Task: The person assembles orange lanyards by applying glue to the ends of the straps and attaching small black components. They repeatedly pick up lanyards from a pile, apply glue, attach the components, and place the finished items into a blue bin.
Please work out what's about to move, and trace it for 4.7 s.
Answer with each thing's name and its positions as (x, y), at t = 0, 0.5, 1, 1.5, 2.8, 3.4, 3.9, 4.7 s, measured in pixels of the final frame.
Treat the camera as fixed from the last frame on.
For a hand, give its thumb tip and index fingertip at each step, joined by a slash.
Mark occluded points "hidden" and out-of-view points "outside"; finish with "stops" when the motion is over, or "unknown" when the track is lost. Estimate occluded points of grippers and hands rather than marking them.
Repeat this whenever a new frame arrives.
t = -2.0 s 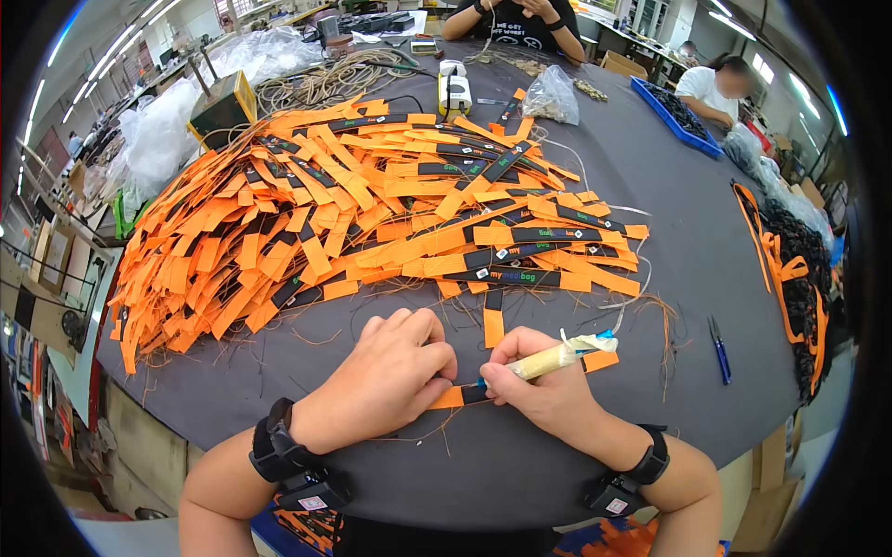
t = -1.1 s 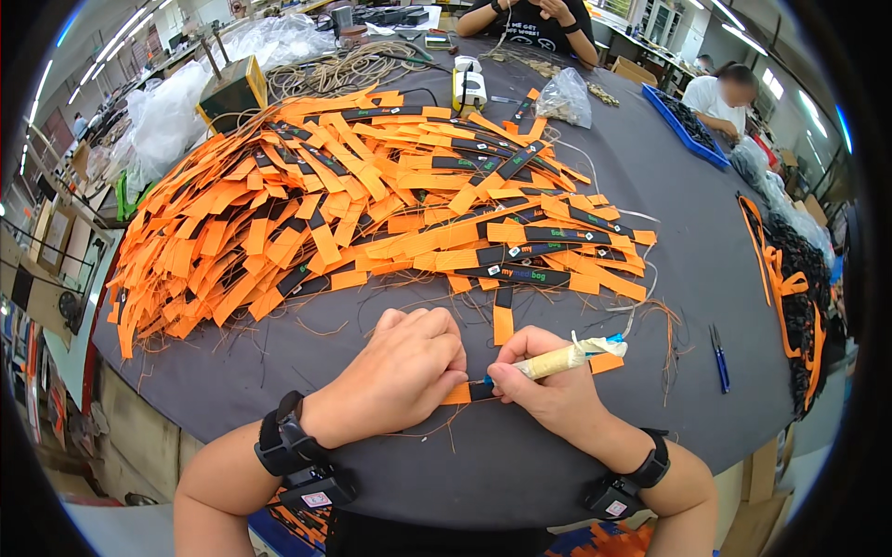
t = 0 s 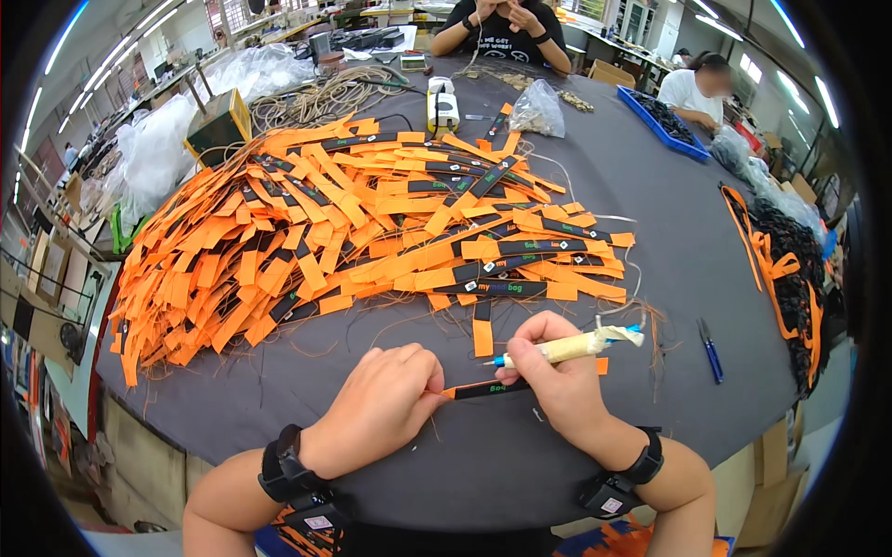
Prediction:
tape-wrapped blue pen tool: (564, 348) (550, 358) (543, 359) (539, 369) (540, 364) (538, 365) (537, 366) (567, 333)
left hand: (442, 403)/(430, 391) (422, 403)/(431, 388) (442, 400)/(446, 391) (442, 396)/(442, 391) (436, 389)/(439, 380) (437, 384)/(435, 379) (439, 382)/(437, 378) (357, 298)/(348, 278)
right hand: (511, 343)/(514, 348) (491, 365)/(498, 368) (485, 369)/(495, 373) (476, 382)/(488, 385) (477, 372)/(490, 372) (476, 376)/(486, 376) (474, 377)/(486, 377) (531, 322)/(527, 337)

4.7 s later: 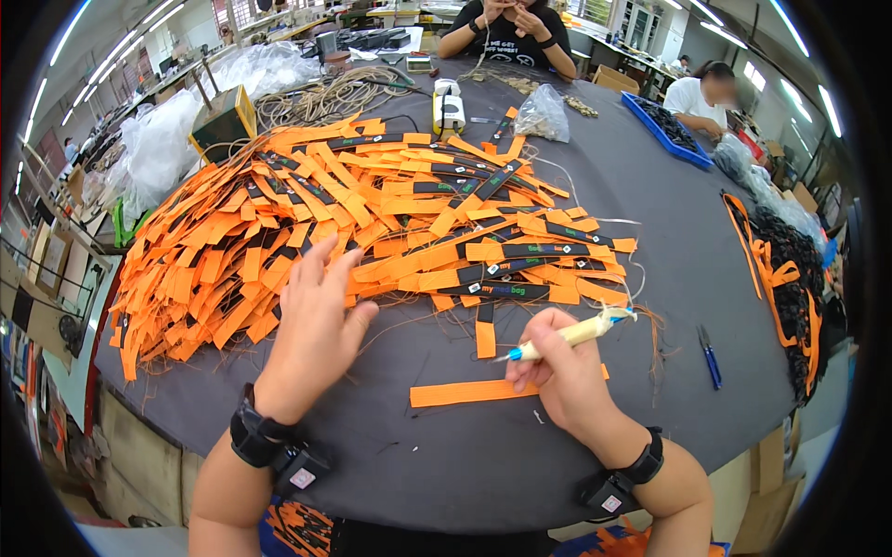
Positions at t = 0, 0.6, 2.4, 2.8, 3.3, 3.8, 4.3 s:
tape-wrapped blue pen tool: (569, 336) (683, 275) (718, 306) (647, 343) (556, 379) (553, 384) (550, 386)
orange strap with black label: (510, 389) (504, 401) hidden (235, 376) stops
orange strap with black label: hidden hidden (559, 278) (533, 408) stops
left hand: (361, 297)/(352, 277) (466, 404)/(461, 389) (511, 277)/(501, 276) (477, 386)/(484, 370) (459, 419)/(457, 409) (461, 417)/(454, 408) (465, 414)/(456, 407)
right hand: (534, 324)/(529, 338) (679, 244)/(666, 263) (708, 280)/(695, 297) (606, 335)/(602, 344) (496, 392)/(508, 396) (494, 399)/(507, 401) (493, 400)/(506, 402)

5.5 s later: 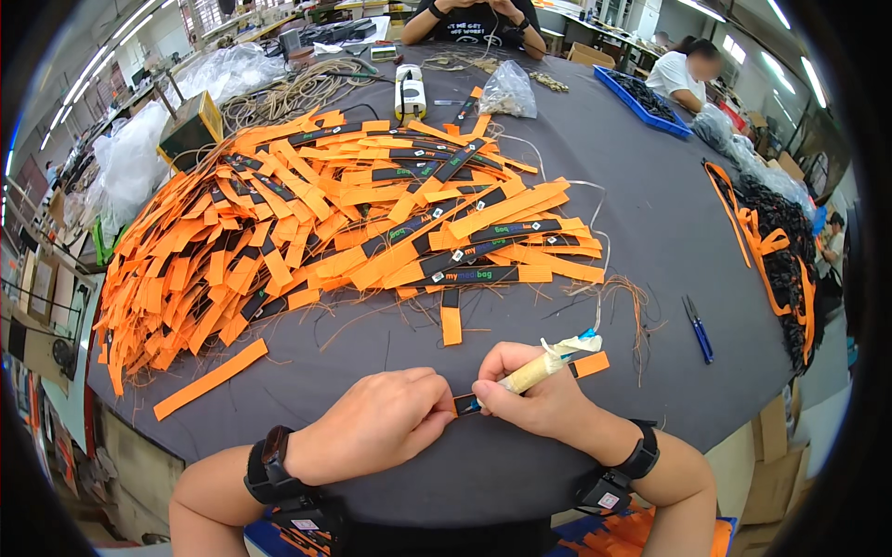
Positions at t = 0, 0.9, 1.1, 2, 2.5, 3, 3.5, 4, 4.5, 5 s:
tape-wrapped blue pen tool: (534, 372) (529, 373) (530, 373) (574, 344) (539, 365) (533, 369) (531, 369) (530, 370) (530, 368) (544, 353)
left hand: (449, 420)/(440, 411) (447, 411)/(434, 407) (433, 395)/(425, 389) (443, 413)/(439, 399) (442, 411)/(437, 394) (439, 403)/(434, 395) (443, 399)/(436, 394) (441, 398)/(435, 390) (406, 347)/(401, 338) (445, 417)/(431, 399)
right hand: (472, 391)/(484, 391) (469, 395)/(482, 392) (470, 391)/(482, 390) (513, 343)/(517, 351) (475, 378)/(488, 382) (472, 383)/(483, 383) (471, 384)/(482, 385) (469, 385)/(483, 385) (470, 380)/(482, 382) (485, 361)/(492, 368)

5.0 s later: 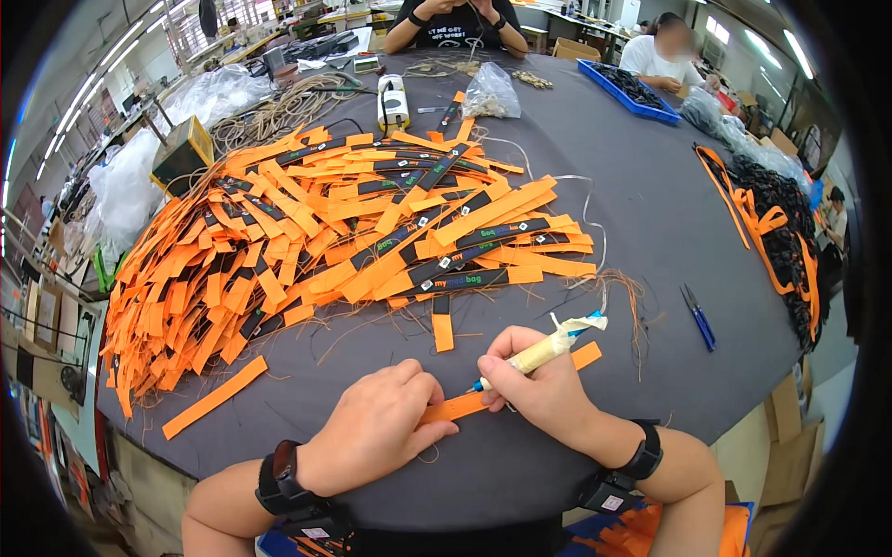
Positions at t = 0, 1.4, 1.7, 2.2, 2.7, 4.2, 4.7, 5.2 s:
tape-wrapped blue pen tool: (538, 354) (532, 363) (528, 365) (528, 365) (523, 369) (657, 251) (656, 262) (683, 252)
orange strap with black label: (506, 393) (506, 384) (507, 384) (506, 384) (507, 385) (489, 397) (222, 405) (209, 412)
left hand: (444, 422)/(429, 405) (429, 409)/(419, 396) (433, 413)/(425, 399) (433, 410)/(424, 403) (435, 408)/(428, 399) (451, 417)/(450, 410) (191, 428)/(190, 414) (446, 273)/(445, 246)
right hand: (479, 366)/(487, 372) (471, 374)/(481, 378) (467, 377)/(480, 380) (467, 379)/(479, 382) (465, 384)/(477, 384) (653, 224)/(644, 234) (638, 232)/(630, 247) (670, 223)/(662, 240)

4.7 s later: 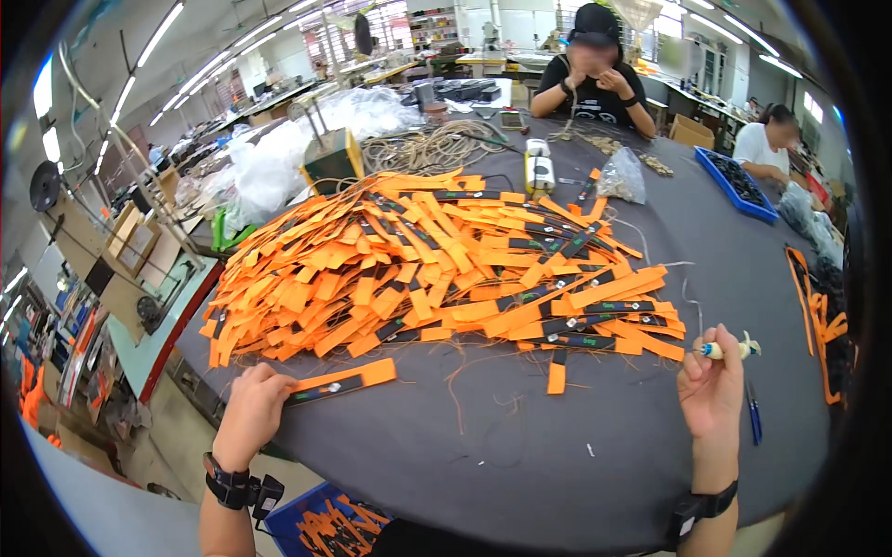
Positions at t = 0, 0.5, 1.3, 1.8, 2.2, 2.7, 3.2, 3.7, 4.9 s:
tape-wrapped blue pen tool: (728, 350) (749, 344) (748, 345) (666, 394) (615, 412) (605, 419) stops
orange strap with black label: hidden hidden (602, 281) (588, 446) (583, 442) stops
left hand: (285, 399)/(290, 388) (565, 329)/(568, 307) (576, 291)/(567, 280) (528, 432)/(522, 429) (524, 427)/(524, 422) (528, 428)/(525, 423) (528, 427)/(526, 422) (523, 462)/(519, 445) (511, 421)/(509, 408)
right hand: (719, 323)/(710, 334) (744, 317)/(735, 332) (741, 318)/(730, 336) (631, 387)/(626, 396) (565, 409)/(572, 416) (554, 421)/(562, 426) stops

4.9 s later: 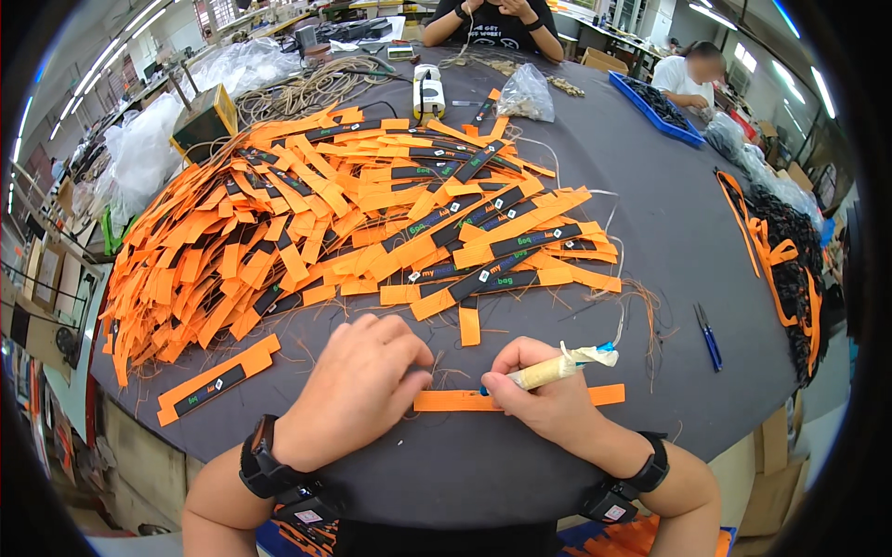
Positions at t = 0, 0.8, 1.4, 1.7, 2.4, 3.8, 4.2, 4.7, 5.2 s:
tape-wrapped blue pen tool: (546, 370) (541, 372) (579, 356) (586, 360) (552, 381) (552, 379) (546, 382) (542, 384) (605, 327)
left hand: (428, 386)/(423, 372) (444, 411)/(437, 393) (448, 409)/(437, 398) (454, 409)/(445, 403) (453, 433)/(461, 412) (440, 403)/(442, 392) (438, 413)/(436, 407) (449, 413)/(441, 405) (413, 363)/(421, 332)
right hand: (482, 380)/(495, 385) (476, 384)/(493, 384) (523, 350)/(528, 356) (525, 356)/(531, 363) (491, 397)/(501, 400) (488, 397)/(499, 400) (484, 396)/(498, 399) (484, 400)/(496, 399) (577, 315)/(570, 330)

